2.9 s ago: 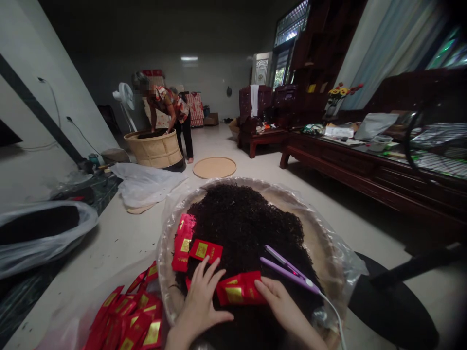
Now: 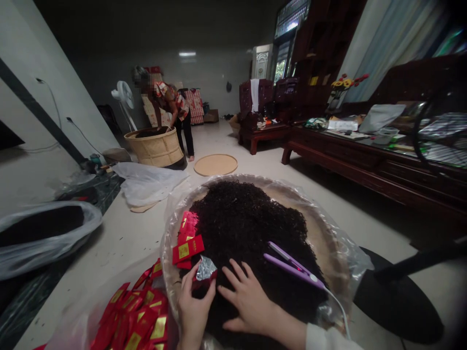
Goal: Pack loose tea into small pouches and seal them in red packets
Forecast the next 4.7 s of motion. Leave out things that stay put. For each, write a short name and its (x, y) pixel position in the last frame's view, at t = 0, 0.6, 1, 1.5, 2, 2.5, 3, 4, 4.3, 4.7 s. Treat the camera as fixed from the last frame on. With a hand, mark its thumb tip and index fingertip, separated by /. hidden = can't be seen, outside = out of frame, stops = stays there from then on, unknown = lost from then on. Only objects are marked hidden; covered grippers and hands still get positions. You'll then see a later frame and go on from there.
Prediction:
red foil tea packet with gold label: (204, 278) (209, 274) (224, 266) (223, 265) (223, 264) (225, 268) (233, 273) (233, 280) (235, 283) (231, 278)
left hand: (210, 277)/(198, 263) (214, 276)/(204, 262) (225, 270)/(219, 253) (228, 265)/(218, 251) (228, 265)/(216, 250) (229, 271)/(218, 251) (243, 289)/(239, 272) (240, 286)/(237, 278) (239, 291)/(238, 281) (233, 284)/(234, 275)
right hand: (224, 326)/(217, 284) (231, 275)/(226, 267) (248, 220)/(245, 221) (249, 219)/(226, 225) (235, 241)/(226, 227) (228, 263)/(227, 271) (233, 255)/(237, 264) (224, 275)/(224, 260) (232, 244)/(232, 252) (225, 275)/(229, 281)

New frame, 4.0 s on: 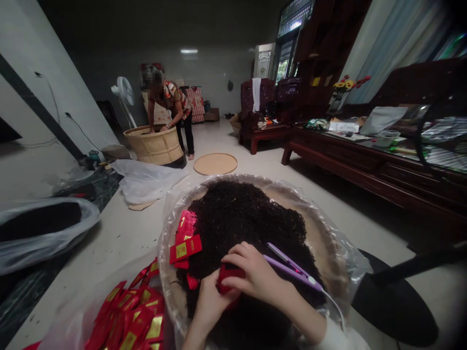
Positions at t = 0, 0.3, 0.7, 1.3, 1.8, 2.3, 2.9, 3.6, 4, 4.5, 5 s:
red foil tea packet with gold label: (231, 282) (232, 284) (228, 279) (233, 292) (239, 306) (236, 303) (238, 304) (241, 310) (241, 315) (241, 313) (241, 311)
purple heat sealer: (293, 268) (293, 268) (293, 268) (293, 268) (293, 268) (293, 268) (303, 277) (258, 284) (253, 284) stops
left hand: (238, 288)/(234, 280) (237, 292)/(235, 282) (230, 286)/(231, 277) (242, 287)/(235, 278) (229, 271)/(231, 286) (233, 274)/(233, 276) (248, 288)/(244, 284) (258, 300)/(253, 289) (252, 298)/(246, 285) (239, 277)/(243, 273) (249, 297)/(246, 284)
right hand: (222, 277)/(221, 262) (230, 245)/(230, 253) (222, 277)/(226, 282) (230, 287)/(238, 284) (232, 280)/(247, 285) (234, 281)/(245, 283) (260, 256)/(260, 245) (251, 296)/(244, 275) (243, 289)/(240, 288) (240, 287)/(236, 284) (245, 294)/(237, 280)

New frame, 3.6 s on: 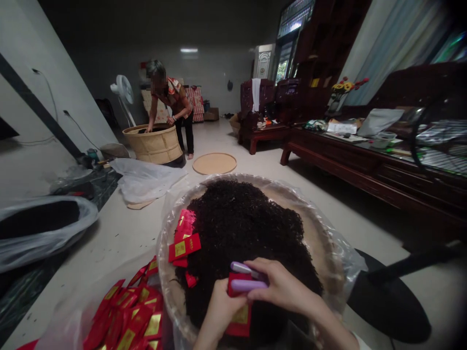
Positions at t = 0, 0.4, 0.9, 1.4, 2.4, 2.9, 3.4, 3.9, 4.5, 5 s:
red foil tea packet with gold label: (239, 306) (239, 311) (240, 309) (239, 307) (236, 311) (234, 304) (229, 298) (230, 300) (237, 308) (237, 308)
purple heat sealer: (257, 281) (251, 281) (247, 279) (250, 278) (245, 280) (255, 261) (276, 261) (284, 261) stops
left hand: (257, 297)/(251, 286) (250, 295)/(244, 283) (238, 274)/(242, 270) (248, 294)/(245, 282) (245, 298)/(242, 278) (243, 289)/(236, 269) (228, 277)/(231, 280) (223, 277)/(229, 282) (241, 283)/(245, 274) (244, 283)/(251, 289)
right hand: (249, 294)/(242, 272) (242, 286)/(238, 286) (238, 285)/(235, 281) (243, 291)/(236, 277) (238, 288)/(239, 289) (249, 267)/(245, 255) (252, 243)/(249, 243) (262, 255)/(259, 228) (262, 277)/(258, 243) (259, 280)/(259, 253)

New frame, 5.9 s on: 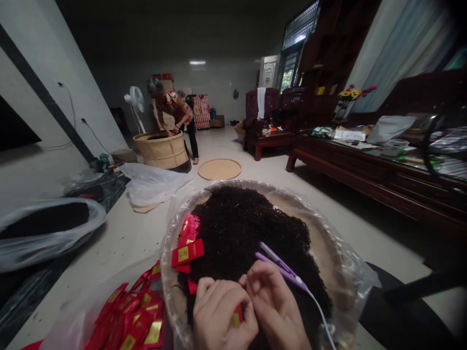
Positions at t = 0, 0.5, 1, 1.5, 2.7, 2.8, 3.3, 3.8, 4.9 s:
left hand: (237, 292)/(248, 307) (245, 303)/(258, 316) (249, 299)/(254, 301) (244, 289)/(249, 290) (233, 303)/(244, 312) (233, 303)/(244, 313) (254, 329)/outside (240, 300)/(250, 306) (233, 300)/(243, 311)
right hand: (252, 294)/(251, 275) (260, 295)/(257, 279) (266, 288)/(262, 257) (263, 292)/(260, 264) (253, 302)/(251, 292) (253, 302)/(251, 292) (258, 295)/(257, 277) (267, 295)/(263, 260) (252, 300)/(253, 286)

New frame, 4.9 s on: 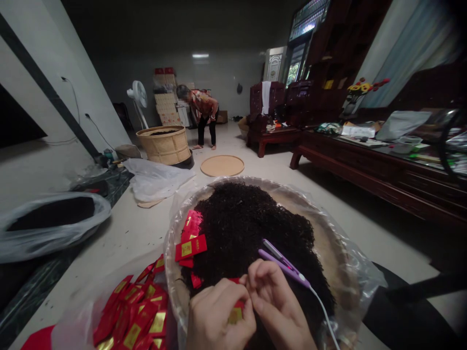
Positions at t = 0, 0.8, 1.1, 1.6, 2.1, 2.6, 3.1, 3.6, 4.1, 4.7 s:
left hand: (237, 295)/(247, 307) (261, 327)/(268, 349) unknown
right hand: (257, 297)/(257, 283) (263, 285)/(264, 260) (267, 282)/(267, 250) (268, 293)/(266, 262) (270, 297)/(269, 268) (268, 299)/(266, 281) (261, 300)/(264, 286) (275, 286)/(275, 264) (269, 280)/(267, 254) (270, 287)/(269, 267)

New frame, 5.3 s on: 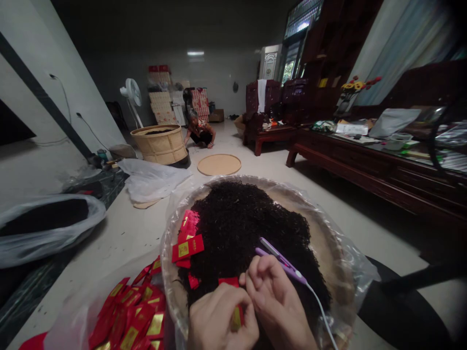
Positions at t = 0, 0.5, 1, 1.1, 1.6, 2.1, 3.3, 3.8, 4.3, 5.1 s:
right hand: (259, 290)/(260, 276) (257, 295)/(258, 283) (263, 288)/(259, 259) (262, 291)/(260, 262) (262, 291)/(262, 268) (264, 293)/(263, 274) (257, 296)/(260, 281) (259, 297)/(262, 281) (262, 299)/(264, 282) (259, 302)/(262, 286)

